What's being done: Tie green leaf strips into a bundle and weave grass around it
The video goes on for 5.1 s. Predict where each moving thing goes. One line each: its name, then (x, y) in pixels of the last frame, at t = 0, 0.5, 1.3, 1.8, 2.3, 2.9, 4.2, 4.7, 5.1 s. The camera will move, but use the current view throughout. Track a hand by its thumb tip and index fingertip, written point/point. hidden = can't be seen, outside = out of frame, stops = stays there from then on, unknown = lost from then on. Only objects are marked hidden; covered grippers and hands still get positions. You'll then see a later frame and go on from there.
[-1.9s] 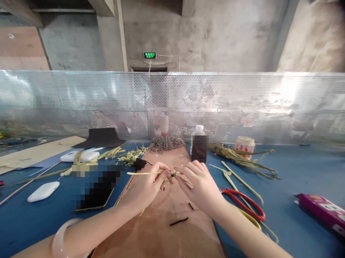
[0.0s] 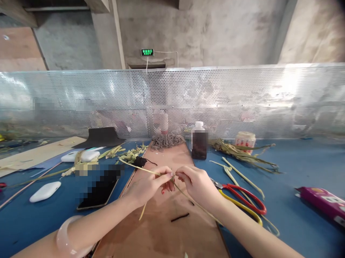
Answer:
knotted green leaf strip bundle: (172, 177) (172, 167) (174, 170) (173, 171) (173, 170) (171, 171) (170, 169) (169, 173) (176, 174)
left hand: (172, 175)/(174, 184) (168, 166)/(174, 167) (172, 174)/(174, 167) (169, 175)/(168, 165) (168, 171)/(168, 165) (170, 174)/(170, 170) (170, 170)/(169, 168) (174, 179)/(174, 173) unknown
right hand: (182, 173)/(176, 178) (178, 173)/(180, 182) (177, 177)/(177, 184) (180, 175)/(183, 183) (180, 171)/(183, 181) (164, 193)/(165, 200) (181, 171)/(178, 168) (170, 188)/(162, 180) (172, 206)/(162, 201)

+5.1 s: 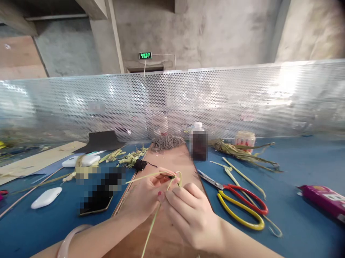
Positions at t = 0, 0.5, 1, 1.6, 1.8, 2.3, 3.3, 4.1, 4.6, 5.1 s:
knotted green leaf strip bundle: (175, 176) (174, 175) (170, 170) (170, 174) (170, 174) (171, 175) (172, 174) (173, 178) (173, 175) (173, 179)
right hand: (172, 209)/(161, 204) (171, 204)/(159, 197) (172, 185)/(176, 197) (170, 191)/(177, 203) (170, 192)/(175, 204) (187, 178)/(184, 182) (178, 177)/(175, 181) (179, 183)/(174, 182) (177, 180)/(173, 181) (179, 175)/(171, 175)

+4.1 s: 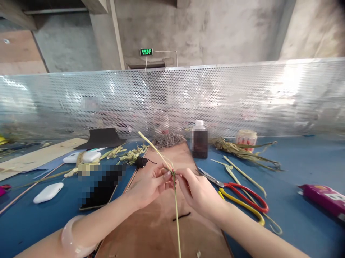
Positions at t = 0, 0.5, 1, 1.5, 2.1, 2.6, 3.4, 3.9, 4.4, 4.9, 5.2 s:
left hand: (171, 174)/(171, 173) (172, 174)/(172, 173) (176, 181)/(182, 166) (178, 176)/(177, 177) (178, 180)/(177, 179) (175, 176)/(176, 174) (174, 175)/(174, 176) (176, 173)/(179, 179) (178, 175)/(180, 182) (174, 169)/(177, 167) (169, 165)/(169, 172)
right hand: (180, 180)/(175, 179) (178, 177)/(174, 178) (180, 173)/(172, 172) (186, 167)/(180, 169) (187, 166)/(184, 170) (190, 164)/(186, 169) (179, 173)/(181, 181) (186, 166)/(182, 170) (187, 165)/(184, 171) (184, 168)/(180, 173) (181, 173)/(178, 179)

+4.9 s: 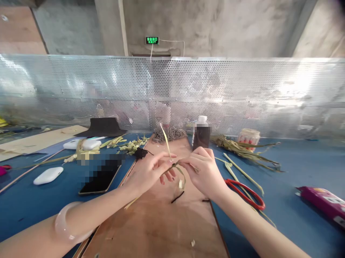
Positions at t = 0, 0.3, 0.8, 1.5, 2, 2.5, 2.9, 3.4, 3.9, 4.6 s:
knotted green leaf strip bundle: (174, 164) (171, 163) (170, 163) (173, 166) (168, 166) (167, 171) (168, 171) (173, 168) (174, 167) (180, 168)
left hand: (174, 161)/(177, 159) (169, 157)/(168, 164) (167, 158)/(164, 166) (173, 163)/(172, 169) (171, 160)/(170, 168) (171, 162)/(168, 170) (172, 161)/(168, 170) (178, 171)/(179, 158) (178, 179)/(181, 164) (181, 178)/(179, 183)
right hand: (184, 161)/(180, 165) (180, 165)/(177, 171) (181, 168)/(179, 176) (180, 164)/(176, 167) (175, 168)/(176, 169) (173, 177)/(174, 187) (174, 178)/(174, 188) (179, 161)/(177, 171) (177, 162)/(175, 167) (183, 160)/(184, 167)

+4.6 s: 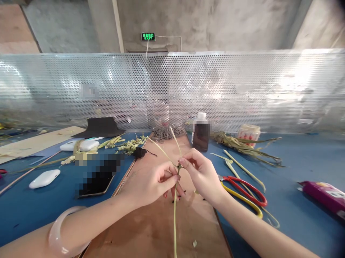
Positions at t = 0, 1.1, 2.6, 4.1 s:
knotted green leaf strip bundle: (179, 167) (170, 161) (167, 163) (165, 162)
left hand: (180, 178)/(179, 183) (166, 154)/(165, 162) (163, 152)/(161, 159) (161, 153)/(158, 159)
right hand: (182, 159)/(183, 166) (174, 164)/(173, 162) (175, 170)/(175, 180) (175, 173)/(175, 182)

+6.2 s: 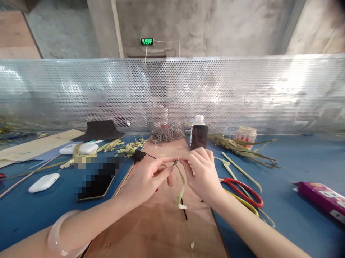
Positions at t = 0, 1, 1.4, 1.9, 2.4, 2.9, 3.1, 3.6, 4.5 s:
knotted green leaf strip bundle: (175, 162) (175, 162) (173, 161) (173, 159) (176, 158) (169, 165) (169, 167) (170, 168) (169, 162)
right hand: (184, 160)/(182, 164) (183, 161)/(180, 162) (186, 160)/(181, 159) (179, 163)/(173, 156) (180, 158)/(183, 162) (171, 164)/(176, 168) (171, 165)/(176, 169) (171, 167)/(175, 171) (184, 158)/(180, 160)

